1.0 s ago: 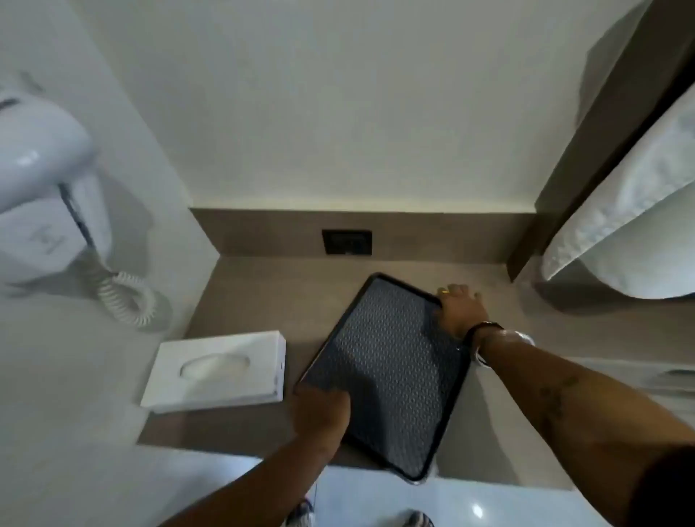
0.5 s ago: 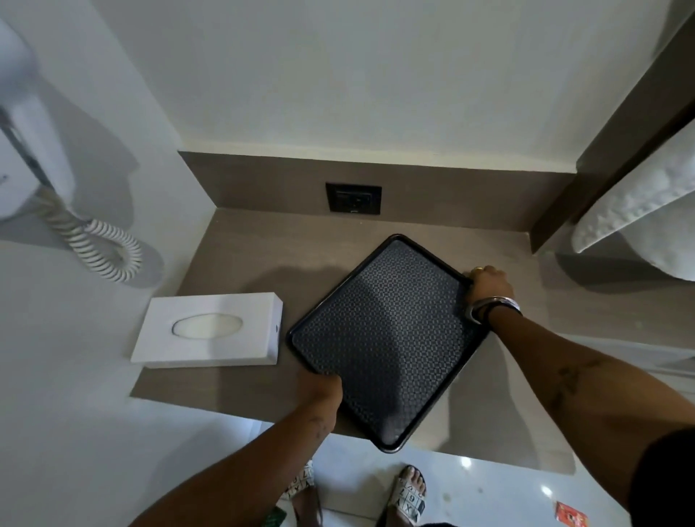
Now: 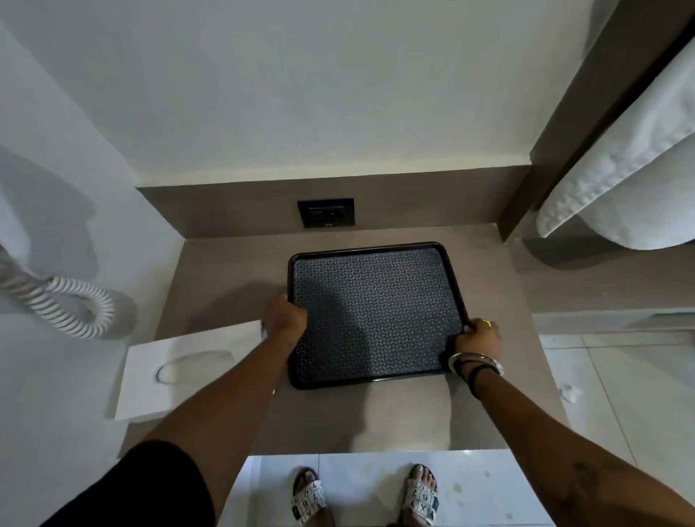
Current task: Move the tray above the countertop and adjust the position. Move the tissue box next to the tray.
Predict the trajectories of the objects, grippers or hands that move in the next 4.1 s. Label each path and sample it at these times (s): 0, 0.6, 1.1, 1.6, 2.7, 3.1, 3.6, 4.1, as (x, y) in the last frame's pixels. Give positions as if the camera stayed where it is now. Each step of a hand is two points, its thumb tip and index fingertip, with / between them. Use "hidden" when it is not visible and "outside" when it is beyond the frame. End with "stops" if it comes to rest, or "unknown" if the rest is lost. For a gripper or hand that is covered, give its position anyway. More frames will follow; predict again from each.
black textured tray: (375, 313) (377, 312) (377, 311) (373, 281) stops
white tissue box: (195, 368) (195, 368) (195, 368) (195, 368) (204, 368) (205, 339) (191, 286) (184, 287)
left hand: (300, 309)/(303, 315) (314, 305)/(288, 296) (363, 401)/(339, 360) (359, 359)/(336, 321) (190, 419)/(196, 329) (215, 373)/(186, 305) (223, 293)/(160, 278) (235, 320)/(199, 281)
right hand: (464, 340)/(466, 331) (463, 332)/(477, 328) (384, 384)/(408, 348) (379, 345)/(401, 312) (291, 425)/(300, 370) (290, 423)/(299, 370) (294, 418)/(301, 370) (296, 420)/(304, 372)

